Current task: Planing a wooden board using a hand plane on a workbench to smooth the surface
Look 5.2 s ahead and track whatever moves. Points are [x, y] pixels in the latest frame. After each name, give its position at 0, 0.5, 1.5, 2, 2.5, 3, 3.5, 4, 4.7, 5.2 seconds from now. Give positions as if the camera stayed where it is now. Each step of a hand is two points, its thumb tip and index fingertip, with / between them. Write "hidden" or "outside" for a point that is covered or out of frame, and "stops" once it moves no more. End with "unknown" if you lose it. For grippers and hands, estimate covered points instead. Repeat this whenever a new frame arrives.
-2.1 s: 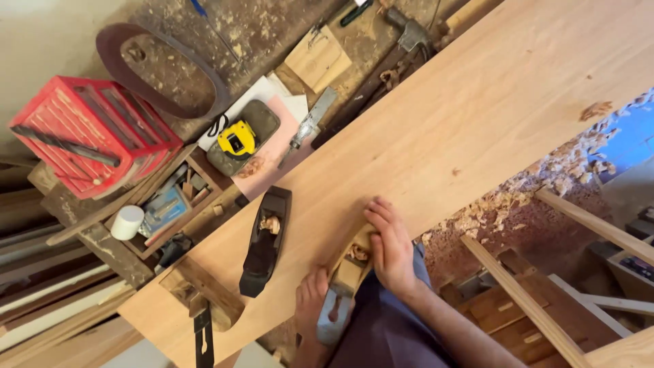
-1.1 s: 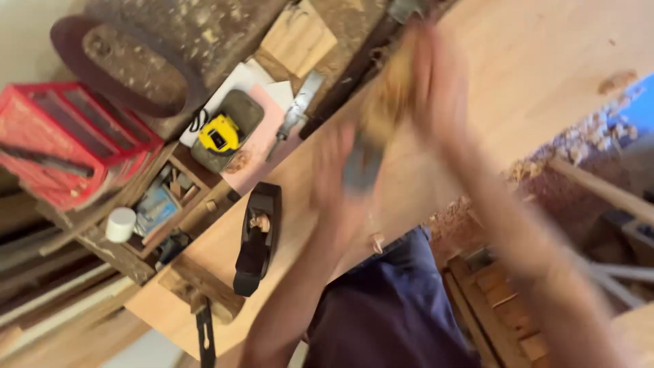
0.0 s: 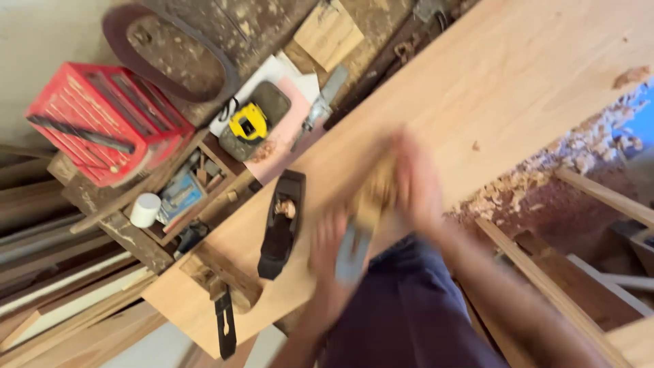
light wooden hand plane with steel blade: [369, 211] [416, 73] [399, 229] [458, 65] [475, 56] [449, 201] [487, 120] outside outside outside
left hand: [366, 229]/[345, 204] [400, 112]/[384, 93] [382, 240]/[366, 216] [442, 107]/[424, 75] [464, 110]/[439, 72] [419, 211]/[409, 193] [474, 155]/[449, 115] [560, 3]/outside [559, 46]/[525, 9] [581, 7]/outside
right hand: [404, 164]/[402, 138] [463, 2]/[458, 11] [440, 179]/[435, 154] outside [513, 47]/[517, 23] [511, 140]/[499, 117] [551, 54]/[556, 21] outside outside outside

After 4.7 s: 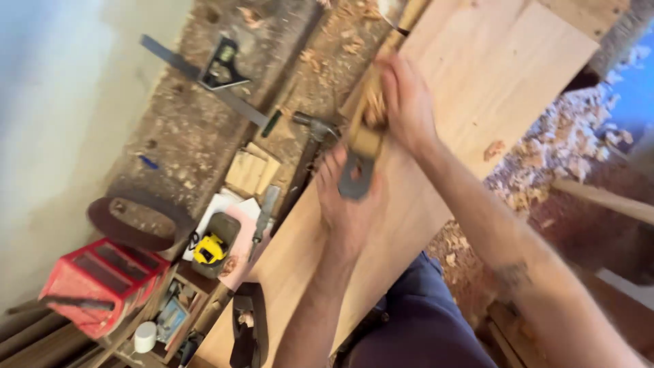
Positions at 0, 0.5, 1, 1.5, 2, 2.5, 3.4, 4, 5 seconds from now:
light wooden hand plane with steel blade: [367, 135] [381, 90] [394, 261] [391, 195] [395, 87] [407, 73] [441, 33] [427, 23] [471, 157]
left hand: [377, 175]/[343, 157] [388, 141]/[352, 115] [397, 279]/[364, 254] [399, 229]/[363, 202] [395, 118]/[378, 108] [394, 106]/[369, 99] [434, 90]/[409, 63] [431, 80]/[397, 59] [460, 196]/[426, 172]
right hand: [387, 76]/[376, 65] [411, 70]/[408, 60] [419, 200]/[409, 181] [420, 141]/[414, 119] [426, 7]/outside [432, 21]/[426, 5] outside outside [508, 72]/[489, 58]

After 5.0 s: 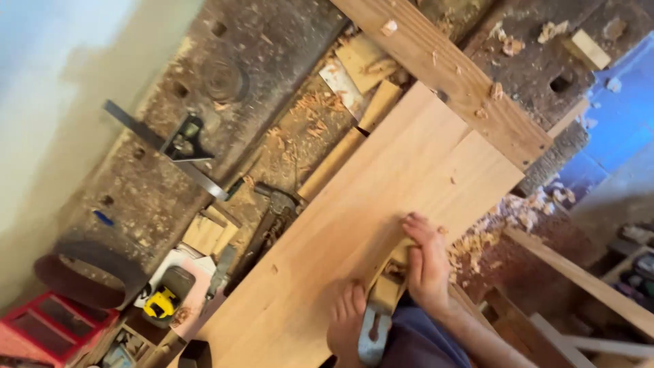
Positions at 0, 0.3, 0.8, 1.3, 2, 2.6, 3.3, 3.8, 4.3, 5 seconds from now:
light wooden hand plane with steel blade: [388, 288] [403, 108] [405, 211] [414, 262] [428, 259] [411, 266] [396, 279] [395, 218] [404, 127] [402, 115]
left hand: [383, 304]/[358, 277] [396, 146]/[379, 130] [399, 235]/[375, 208] [388, 270]/[380, 248] [401, 258]/[395, 246] [395, 274]/[383, 251] [371, 274]/[367, 256] [393, 255]/[369, 223] [389, 161]/[377, 140] [387, 159]/[372, 120]
right hand: [420, 238]/[408, 217] [441, 48]/[432, 45] [446, 163]/[446, 138] [457, 208]/[449, 185] [474, 206]/[467, 183] [451, 205]/[437, 192] [418, 205]/[416, 210] [419, 159]/[414, 157] [430, 65]/[431, 77] unknown

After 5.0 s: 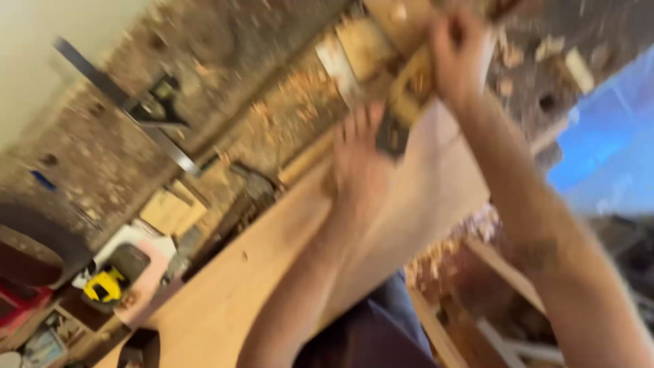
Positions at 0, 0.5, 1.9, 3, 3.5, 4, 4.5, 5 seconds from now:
light wooden hand plane with steel blade: [407, 103] [383, 161] [389, 140] [333, 314] [338, 250] [337, 146] [312, 311] [313, 292]
left hand: [386, 147]/[375, 105] [389, 209]/[355, 175] [376, 197]/[360, 157] [314, 309]/[310, 300] [327, 277]/[320, 245] [340, 176]/[312, 158] [305, 318]/[293, 295] [307, 309]/[293, 280]

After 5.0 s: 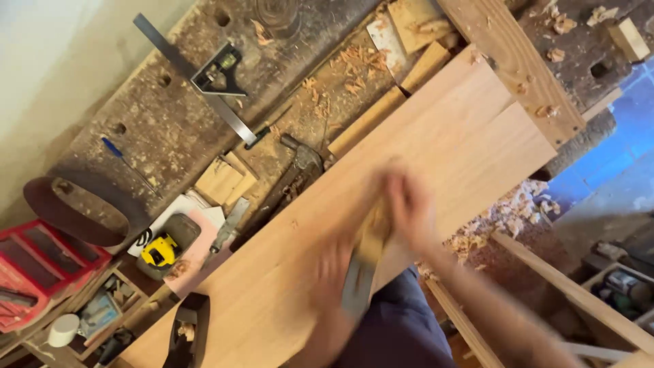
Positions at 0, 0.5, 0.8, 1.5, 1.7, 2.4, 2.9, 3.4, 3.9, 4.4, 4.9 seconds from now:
light wooden hand plane with steel blade: [370, 245] [387, 112] [342, 297] [352, 251] [325, 336] [332, 289] [364, 143] [323, 265] [300, 338] [318, 235] [318, 208]
left hand: [359, 267]/[347, 238] [378, 152]/[358, 133] [339, 309]/[319, 285] [336, 300]/[324, 259] [300, 353]/[304, 337] [322, 339]/[311, 298] [348, 228]/[337, 181] [312, 309]/[296, 273] outside/[278, 337] [311, 292]/[288, 252] [312, 279]/[281, 231]
right hand: [396, 175]/[391, 178] [406, 37]/[404, 54] [360, 235]/[354, 235] [374, 183]/[369, 179] [342, 281]/[340, 278] [352, 225]/[348, 214] [381, 109]/[384, 132] [345, 205]/[342, 205] [317, 275]/[314, 266] [337, 163]/[340, 177] [334, 147]/[338, 165]

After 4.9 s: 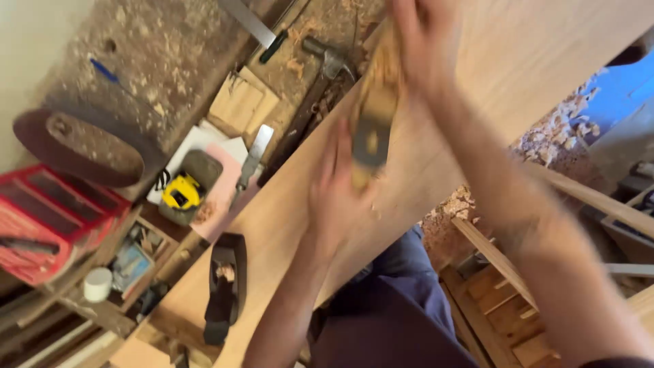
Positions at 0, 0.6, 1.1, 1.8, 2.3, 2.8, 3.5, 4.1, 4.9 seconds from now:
light wooden hand plane with steel blade: [379, 104] [304, 275] [297, 302] [299, 305] [302, 287] [303, 293] outside [300, 367] [263, 352]
left hand: [376, 192]/[335, 138] [313, 335]/[277, 304] [313, 356]/[270, 332] [312, 363]/[272, 334] [322, 312]/[273, 290] [322, 315]/[278, 294] outside outside/[279, 362] [269, 363]/[246, 337]
right hand: [397, 17]/[401, 44] [355, 271]/[357, 234] [346, 288]/[349, 249] [420, 211]/[456, 160] [405, 230]/[409, 188] [392, 246]/[388, 206] [311, 346]/[295, 320] [292, 338]/[282, 317] [261, 311]/[255, 297]

